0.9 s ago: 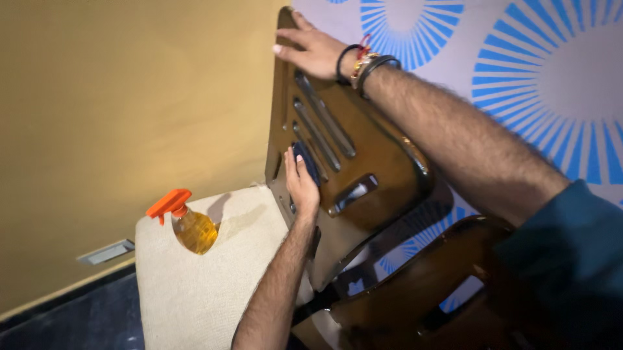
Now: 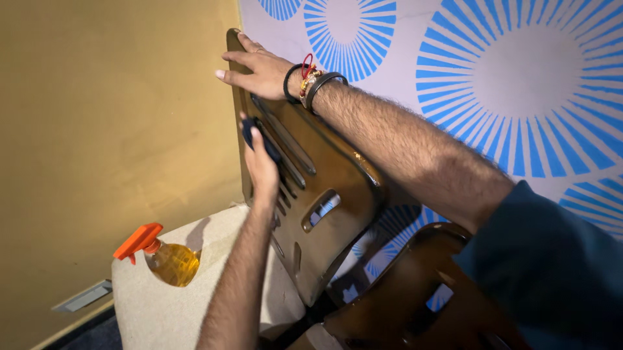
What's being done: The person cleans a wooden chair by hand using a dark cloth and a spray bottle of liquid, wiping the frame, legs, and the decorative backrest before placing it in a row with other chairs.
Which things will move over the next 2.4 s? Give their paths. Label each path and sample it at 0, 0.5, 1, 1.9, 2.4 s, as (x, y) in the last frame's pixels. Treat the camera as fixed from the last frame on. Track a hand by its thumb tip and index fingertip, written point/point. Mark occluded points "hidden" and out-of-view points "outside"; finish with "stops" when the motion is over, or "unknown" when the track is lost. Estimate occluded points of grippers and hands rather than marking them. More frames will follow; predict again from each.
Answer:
dark cloth: (257, 138) (224, 63) (236, 83) (247, 173) (236, 75)
left hand: (253, 130)/(243, 115) (231, 62)/(219, 50) (242, 86)/(224, 71) (252, 171)/(244, 164) (241, 72)/(237, 53)
right hand: (222, 78)/(227, 55) (234, 63)/(230, 46) (227, 44)/(241, 4) (227, 46)/(250, 24) (227, 45)/(246, 25)

